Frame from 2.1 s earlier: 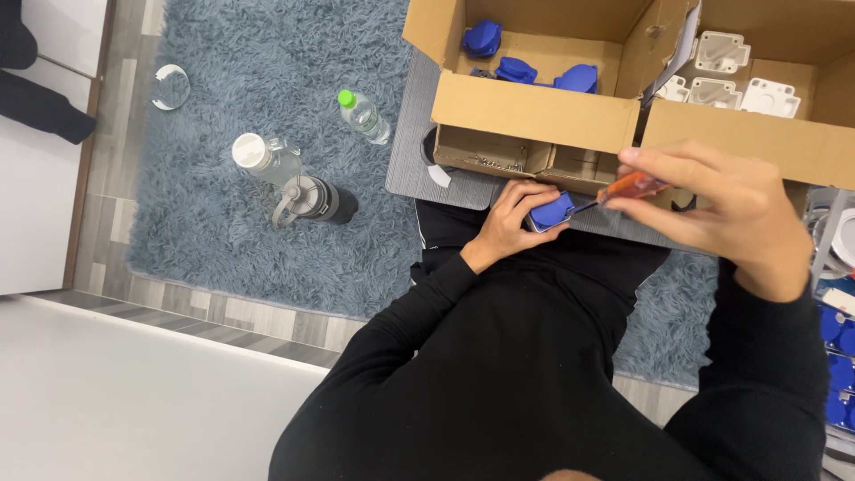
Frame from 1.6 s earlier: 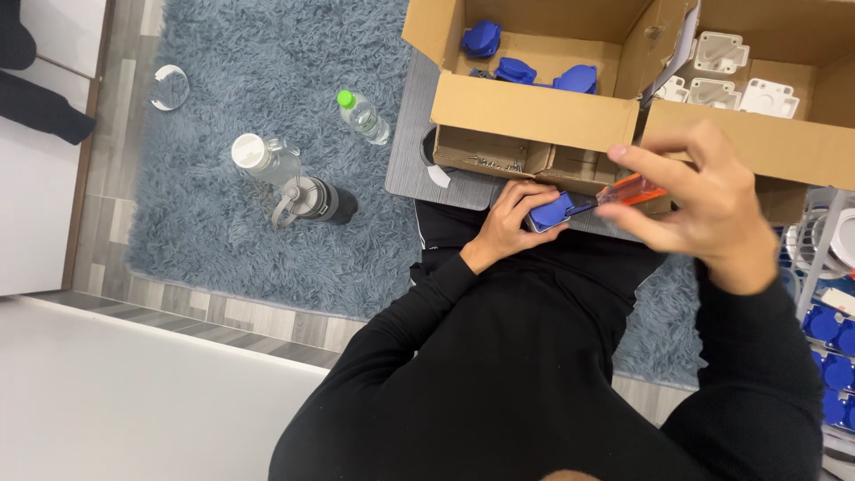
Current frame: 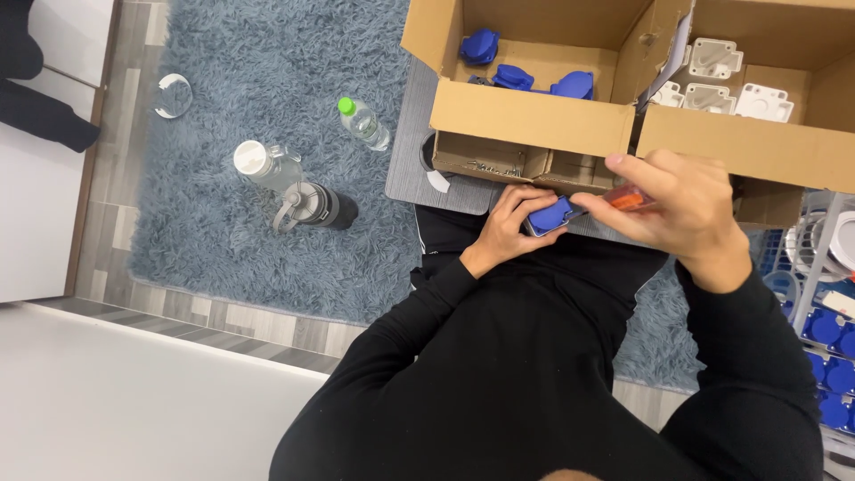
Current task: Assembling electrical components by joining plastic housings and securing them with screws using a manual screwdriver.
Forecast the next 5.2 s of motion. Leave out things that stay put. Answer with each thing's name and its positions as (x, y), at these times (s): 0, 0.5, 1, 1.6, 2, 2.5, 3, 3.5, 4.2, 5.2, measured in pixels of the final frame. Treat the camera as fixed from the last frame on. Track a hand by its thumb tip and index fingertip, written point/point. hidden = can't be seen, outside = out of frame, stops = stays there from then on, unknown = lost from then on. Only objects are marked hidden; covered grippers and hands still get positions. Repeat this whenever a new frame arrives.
right hand: (585, 185)/(615, 153) (627, 223)/(607, 168) (590, 210)/(605, 154) (599, 191)/(611, 152) (635, 221)/(607, 170) (580, 192)/(618, 153) (615, 223)/(607, 165) (578, 197)/(619, 149) (594, 182)/(623, 147) (584, 180)/(614, 140)

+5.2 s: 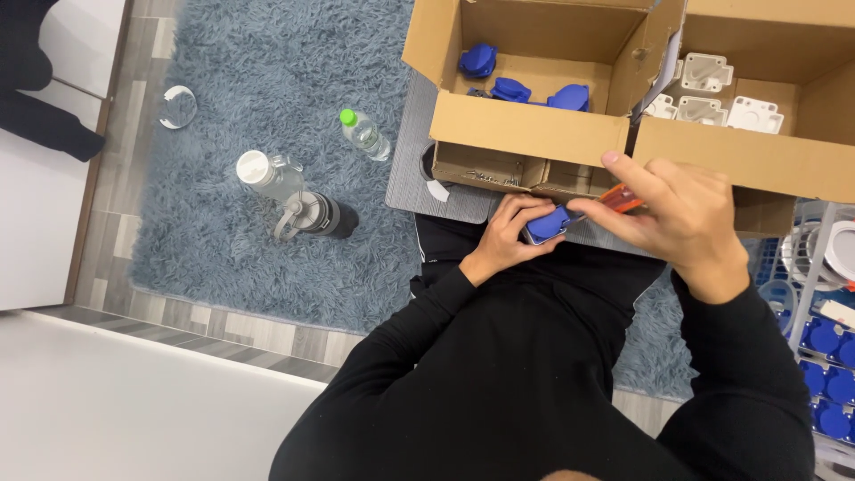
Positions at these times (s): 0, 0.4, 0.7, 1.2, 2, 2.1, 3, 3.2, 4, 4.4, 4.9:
orange-handled screwdriver: (615, 200) (610, 202) (615, 203) (608, 210) (612, 206) (612, 209) (654, 208) (625, 188) (577, 183) (632, 195) (659, 201)
left hand: (558, 236)/(550, 204) (558, 235)/(550, 204) (559, 235)/(550, 204) (559, 235)/(550, 205) (559, 236)/(550, 205) (558, 237)/(551, 206) (562, 238)/(553, 207) (563, 238)/(555, 207) (549, 233)/(562, 217) (521, 195)/(511, 160) (502, 178)/(505, 160)
right hand: (582, 188)/(611, 148) (611, 222)/(605, 168) (579, 195)/(611, 156) (615, 227)/(601, 173) (633, 222)/(600, 170) (614, 224)/(610, 177) (663, 206)/(734, 194) (631, 192)/(686, 183) (575, 187)/(610, 170) (643, 196)/(689, 190) (688, 202)/(735, 200)

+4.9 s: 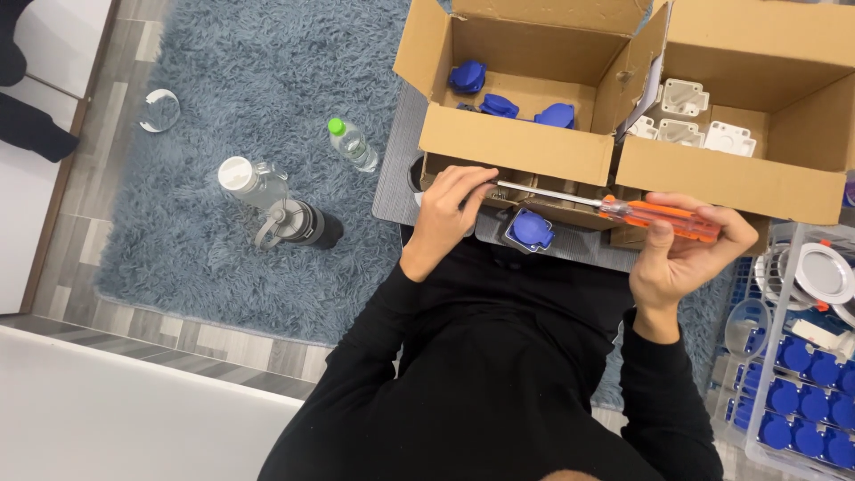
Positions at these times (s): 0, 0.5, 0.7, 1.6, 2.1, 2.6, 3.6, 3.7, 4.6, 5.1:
orange-handled screwdriver: (636, 214) (643, 219) (646, 223) (595, 245) (502, 213) (489, 184) (529, 168) (531, 175) (529, 188) (532, 191)
small metal screw: (494, 182) (495, 188) (495, 191) (488, 257) hidden hidden hidden hidden hidden hidden
left hand: (490, 188)/(493, 171) (486, 194)/(493, 178) (486, 197)/(494, 181) (531, 272)/(539, 221) (512, 238)/(503, 183) (512, 211)/(484, 160) (538, 178)/(547, 154) (529, 172)/(554, 148) (557, 209)/(565, 176) (557, 212)/(568, 175)
right hand: (662, 214)/(704, 214) (669, 221)/(716, 220) (671, 230)/(723, 224) (594, 255)/(652, 223) (566, 264)/(594, 232) (534, 247)/(558, 224) (527, 242)/(553, 218) stops

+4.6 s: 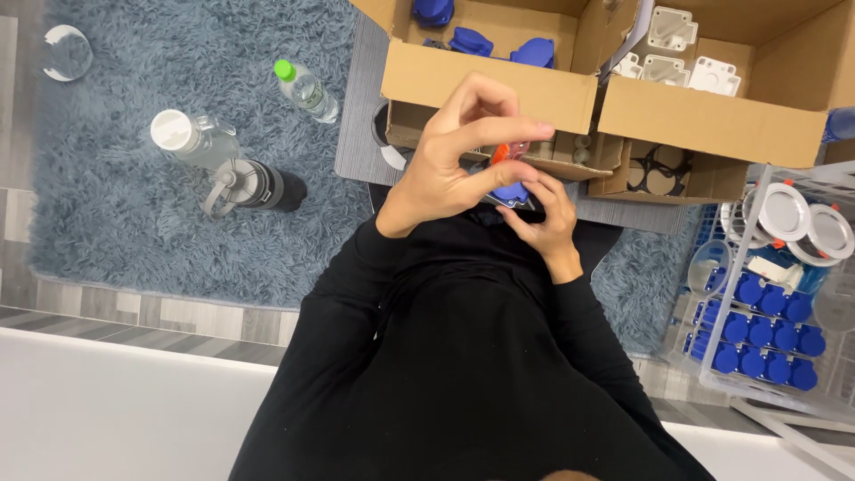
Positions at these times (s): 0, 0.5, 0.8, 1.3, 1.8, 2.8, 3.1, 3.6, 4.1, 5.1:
orange-handled screwdriver: (505, 152) (509, 156) (521, 156) (518, 150) (526, 154) (521, 152) (513, 157) (521, 155) stops
left hand: (536, 175)/(546, 137) (537, 179)/(550, 137) (521, 157)/(558, 129) (515, 146)/(558, 123) (524, 157)/(563, 131) (515, 148)/(561, 124) (536, 163)/(554, 123) (535, 169)/(555, 127) (520, 159)/(553, 129) (536, 176)/(557, 133)

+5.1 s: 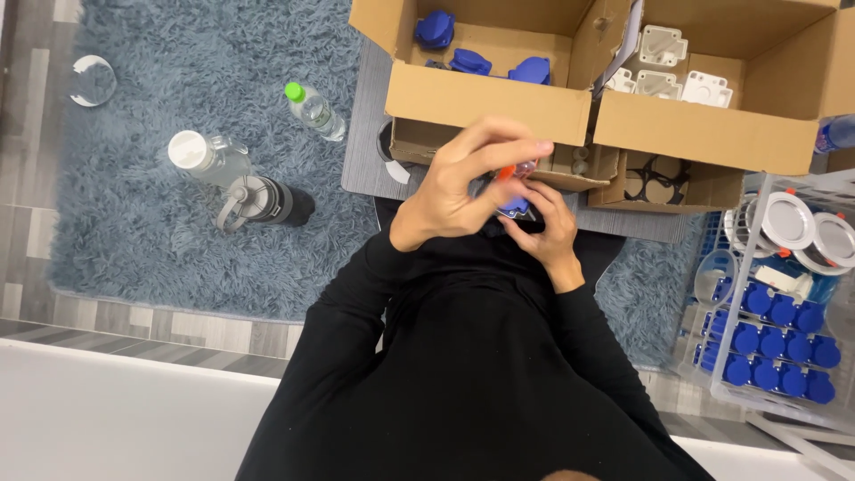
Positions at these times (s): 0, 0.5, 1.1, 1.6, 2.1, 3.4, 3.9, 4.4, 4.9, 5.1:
orange-handled screwdriver: (513, 170) (507, 170) (519, 160) (516, 162) (515, 166) (451, 153) (458, 139) (452, 148) (434, 206) (450, 210)
small metal screw: hidden hidden hidden hidden hidden hidden hidden hidden (546, 199) (537, 216)
left hand: (529, 184)/(548, 144) (531, 180)/(541, 136) (518, 172)/(540, 130) (513, 172)/(542, 135) (521, 188)/(540, 135) (491, 175)/(463, 126) (482, 150)/(451, 117) (472, 162)/(439, 127) (446, 231)/(356, 180) (464, 235)/(383, 180)
right hand: (499, 214)/(525, 189) (500, 215)/(525, 190) (500, 215)/(524, 190) (500, 215)/(525, 189) (499, 215)/(525, 190) (500, 215)/(524, 193) (502, 214)/(526, 192) (506, 215)/(529, 190) (545, 225)/(545, 193) (536, 223)/(537, 199)

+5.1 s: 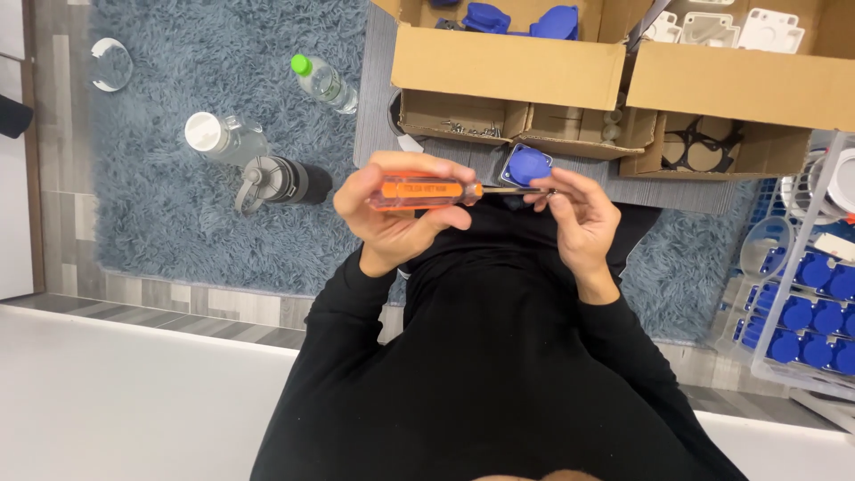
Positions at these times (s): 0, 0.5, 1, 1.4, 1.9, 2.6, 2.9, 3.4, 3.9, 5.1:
orange-handled screwdriver: (445, 192) (445, 192) (444, 185) (449, 178) (406, 167) (423, 150) (458, 133) (509, 124) (503, 126) (515, 131)
small metal screw: (550, 191) (551, 194) (550, 197) (553, 200) (516, 191) (478, 165) hidden hidden hidden hidden
left hand: (465, 218)/(366, 165) (464, 219)/(369, 164) (466, 210)/(372, 147) (472, 204)/(383, 134) (435, 191)/(323, 124) (461, 181)/(384, 117) (493, 163)/(443, 108) (541, 157)/(528, 90) (524, 147)/(529, 90) (523, 139)/(547, 99)
right hand: (554, 196)/(555, 170) (554, 197)/(564, 191) (551, 200)/(562, 193) (550, 202)/(566, 197) (521, 201)/(540, 170) (507, 189)/(515, 194) (511, 196)/(520, 203) stops

